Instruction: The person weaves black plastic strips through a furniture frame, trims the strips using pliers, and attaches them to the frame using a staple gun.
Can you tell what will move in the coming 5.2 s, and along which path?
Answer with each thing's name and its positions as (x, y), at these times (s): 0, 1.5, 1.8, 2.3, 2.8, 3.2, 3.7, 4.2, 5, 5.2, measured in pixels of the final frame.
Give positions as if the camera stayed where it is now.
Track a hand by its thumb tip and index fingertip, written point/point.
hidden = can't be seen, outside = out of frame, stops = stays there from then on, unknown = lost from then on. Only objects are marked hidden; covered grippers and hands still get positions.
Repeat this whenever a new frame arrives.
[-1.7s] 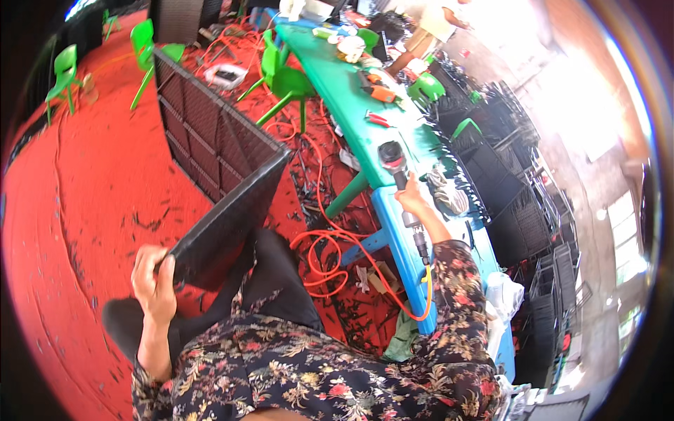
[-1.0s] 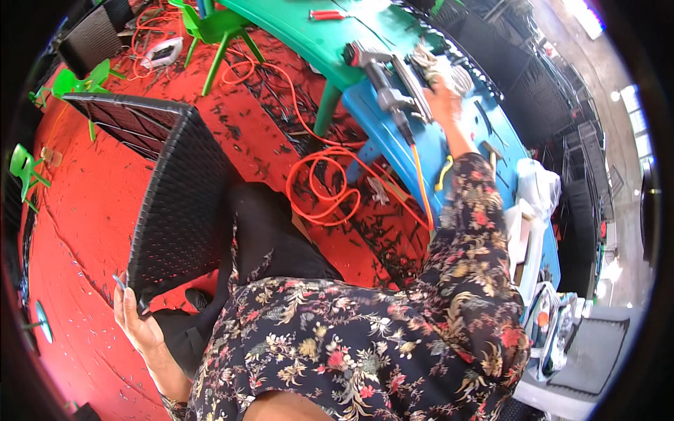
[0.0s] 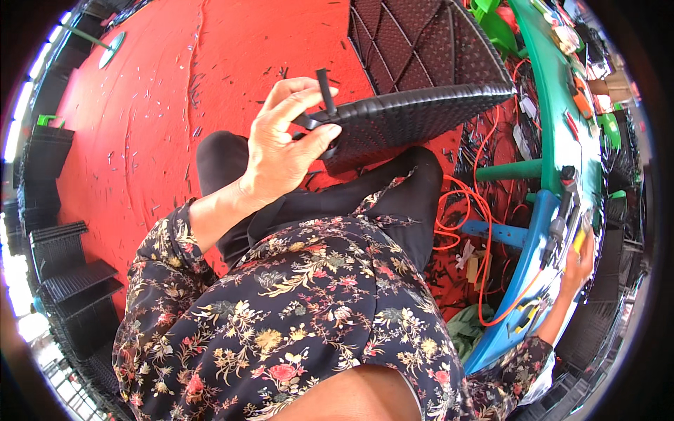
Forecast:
black woven furniture frame: (421, 100) (452, 109) (444, 108) (455, 99) (451, 99) (437, 105) (435, 99) (439, 95) (447, 115) (448, 114)
yellow-handled cutting pliers: (579, 240) (533, 286) (533, 286) (533, 286) (533, 286) (533, 286) (533, 286) hidden hidden hidden
black plastic strip: (305, 122) hidden (329, 137) (338, 128) (444, 130) (452, 112) (445, 92) (414, 99) (400, 101) (398, 97)
black plastic strip: (326, 93) (363, 114) (342, 109) (350, 107) (359, 83) hidden hidden hidden hidden hidden
left hand: (331, 131)/(334, 95) (377, 134)/(366, 74) (357, 130)/(346, 78) (345, 124)/(352, 76) (363, 170)/(374, 167) (364, 107)/(374, 95) (382, 104)/(371, 93) (419, 120)/(401, 113) (410, 134)/(401, 122) (410, 133)/(400, 121)
right hand: (572, 246)/(588, 228) (576, 235)/(584, 234) (564, 288)/(573, 291) (410, 139)/(408, 116) (404, 133)/(408, 122) (423, 102)/(415, 95) (431, 86)/(413, 106) (445, 91)/(446, 126) (378, 34)/(402, 62) (364, 45)/(396, 59)

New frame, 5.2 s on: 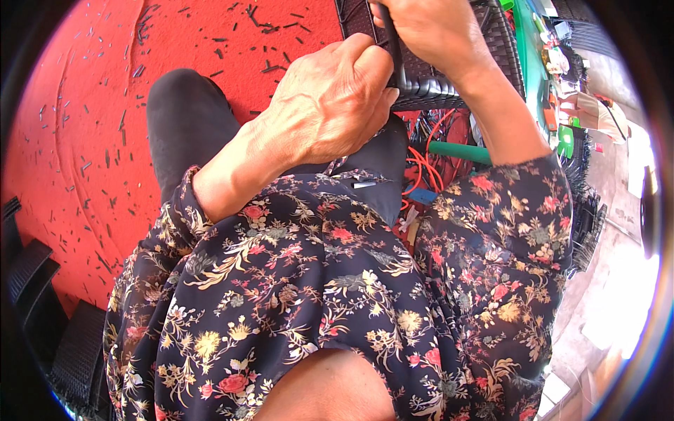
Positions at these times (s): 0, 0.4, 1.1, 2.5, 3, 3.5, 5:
black woven furniture frame: (437, 82) (442, 87) (428, 83) (445, 108) (440, 121) (444, 109) (449, 52)
black plastic strip: (393, 42) (350, 14) (379, 34) (407, 70) (412, 93) (413, 79) (402, 45)
left hand: (381, 93)/(374, 75) (386, 93)/(396, 65) (357, 77)/(392, 53) (369, 132)/(408, 95) (370, 147)/(409, 112) (377, 131)/(405, 93) (379, 66)/(399, 43)
right hand: outside/(390, 5) (347, 27)/(369, 36) (384, 40)/(346, 8) (370, 92)/(372, 86) (404, 116)/(372, 110) (410, 96)/(347, 75) (409, 83)/(421, 80)

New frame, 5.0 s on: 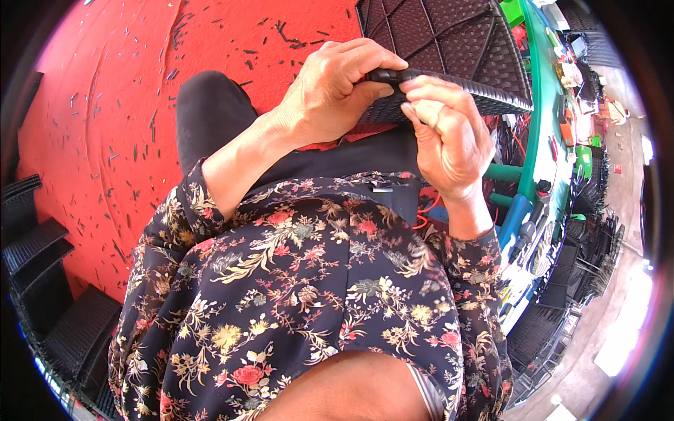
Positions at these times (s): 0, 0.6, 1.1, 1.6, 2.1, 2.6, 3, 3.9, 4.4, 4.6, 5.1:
black woven furniture frame: (448, 72) (419, 90) (419, 105) (416, 111) (420, 97) (423, 104) (428, 105) (444, 102) (457, 98) (459, 97) (463, 95)
black plastic strip: (390, 76) hidden hidden hidden hidden hidden hidden (435, 31) hidden hidden hidden
black plastic strip: hidden (394, 68) (404, 54) (404, 66) (385, 56) (403, 33) (410, 27) (474, 18) (494, 18) (498, 22) (489, 17)
left hand: (381, 87)/(399, 65) (374, 84)/(390, 67) (378, 90)/(387, 68) (383, 76)/(391, 67) (367, 52)/(380, 50) (379, 39)/(385, 41) (393, 41)/(389, 36) (460, 19)/(449, 18) (480, 18)/(477, 20) (487, 24)/(490, 25) (483, 28)/(488, 32)
right hand: (406, 105)/(415, 103) (415, 55)/(422, 53) (403, 55)/(423, 65) (415, 73)/(430, 82) (385, 75)/(426, 47) (402, 65)/(429, 52) (413, 60)/(436, 49) (461, 58)/(494, 44) (488, 45)/(504, 45) (488, 42)/(498, 39) (492, 55)/(504, 56)

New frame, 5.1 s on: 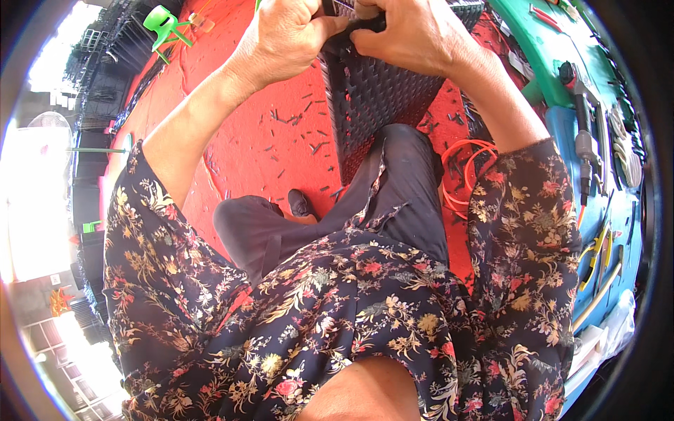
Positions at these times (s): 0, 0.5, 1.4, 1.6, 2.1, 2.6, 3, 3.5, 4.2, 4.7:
black woven furniture frame: (384, 84) (378, 90) (377, 68) (376, 72) (365, 81) (367, 82) (368, 82) (397, 57) (384, 48) (386, 52)
grey pneumatic staple gun: (586, 118) (586, 118) (586, 118) (586, 118) (586, 118) (586, 118) (586, 118) (586, 118) (580, 107) (541, 73)
left hand: (338, 21)/(343, 18) (331, 24)/(317, 34) (321, 15)/(293, 23) (320, 15)/(304, 15) (328, 21)/(314, 24) (332, 24)/(325, 27) (324, 22)/(314, 20) (328, 15)/(304, 12) (323, 29)/(317, 17) (331, 22)/(320, 17)
right hand: (363, 31)/(373, 19) (377, 51)/(378, 40) (375, 25)/outside (342, 31)/(338, 10) (347, 36)/(344, 21) (345, 39)/(346, 21) (348, 35)/(350, 14) (549, 104)/(566, 96) (570, 115)/(580, 118) (504, 121)/(504, 108)

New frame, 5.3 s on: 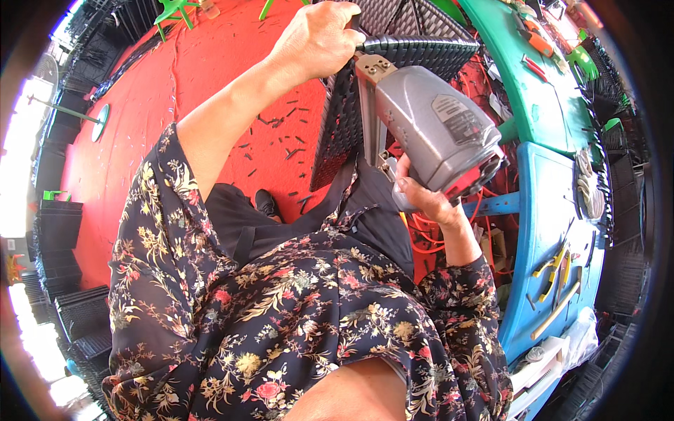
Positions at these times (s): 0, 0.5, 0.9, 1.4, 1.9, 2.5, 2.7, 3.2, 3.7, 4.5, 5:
black woven furniture frame: (395, 53) (398, 53) (395, 52) (393, 77) (395, 53) (390, 49) (402, 51) (386, 67) (399, 56) stops
grey pneumatic staple gun: (427, 124) (431, 117) (422, 124) (487, 112) (430, 126) (430, 120) (435, 118) (444, 129) (432, 129) stops
black plastic strip: hidden (351, 20) (350, 21) (364, 27) (353, 20) (343, 17) (357, 17) hidden hidden hidden hidden
left hand: (351, 33)/(340, 21) (349, 33)/(335, 24) (349, 34)/(334, 27) (364, 42)/(349, 34) (352, 32)/(342, 15) (353, 31)/(337, 13) (356, 30)/(340, 9) (356, 28)/(343, 15) (357, 27)/(345, 13) (355, 33)/(340, 19) (353, 30)/(339, 22)
right hand: (399, 187)/(398, 178) (403, 178)/(404, 174) (397, 189)/(402, 178) (467, 166)/(473, 155) (407, 183)/(409, 182) (404, 176)/(405, 173) (403, 175)/(405, 170) (405, 177)/(409, 175) (398, 184)/(401, 180) (405, 184)/(393, 171) (393, 181)/(387, 164)

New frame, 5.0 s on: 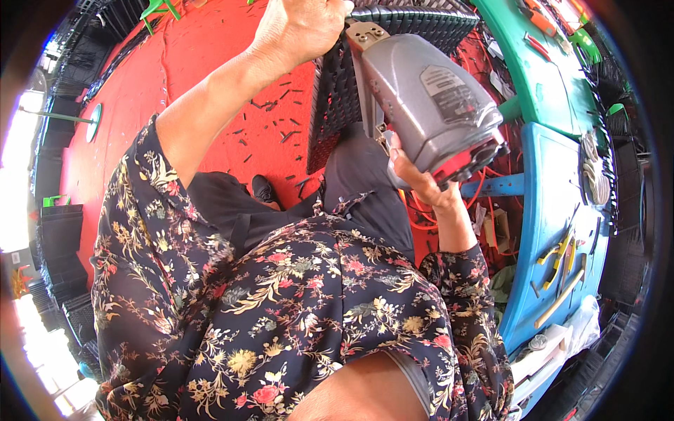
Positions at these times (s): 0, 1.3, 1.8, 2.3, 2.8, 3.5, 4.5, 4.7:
black woven furniture frame: (392, 26) (346, 66) (321, 87) (326, 83) (325, 87) (338, 78) (335, 80) (332, 74)
grey pneumatic staple gun: (423, 103) (569, 170) (552, 154) stops
yellow-handled cutting pliers: (558, 256) (558, 256) (558, 256) (558, 256) (558, 196) (360, 110) (346, 107) (364, 94)
black plastic strip: hidden hidden hidden hidden (239, 144) (276, 154) (268, 165) (265, 202)
black plastic strip: hidden (209, 84) (196, 134) (194, 125) (214, 134) (247, 135) (243, 143) (217, 151)
left hand: (337, 4)/outside (232, 88)/(227, 90) (217, 132)/(213, 130) (216, 127)/(215, 124) (239, 157)/(228, 127) (268, 170)/(265, 144) (267, 170)/(262, 156) (280, 187)/(277, 186)
right hand: (390, 160)/(383, 142) (545, 144)/(565, 137) (571, 230)/(579, 228) (570, 256)/(573, 256) (588, 205)/(598, 196) (396, 114)/(352, 86) (374, 100)/(330, 83) (395, 102)/(364, 67)

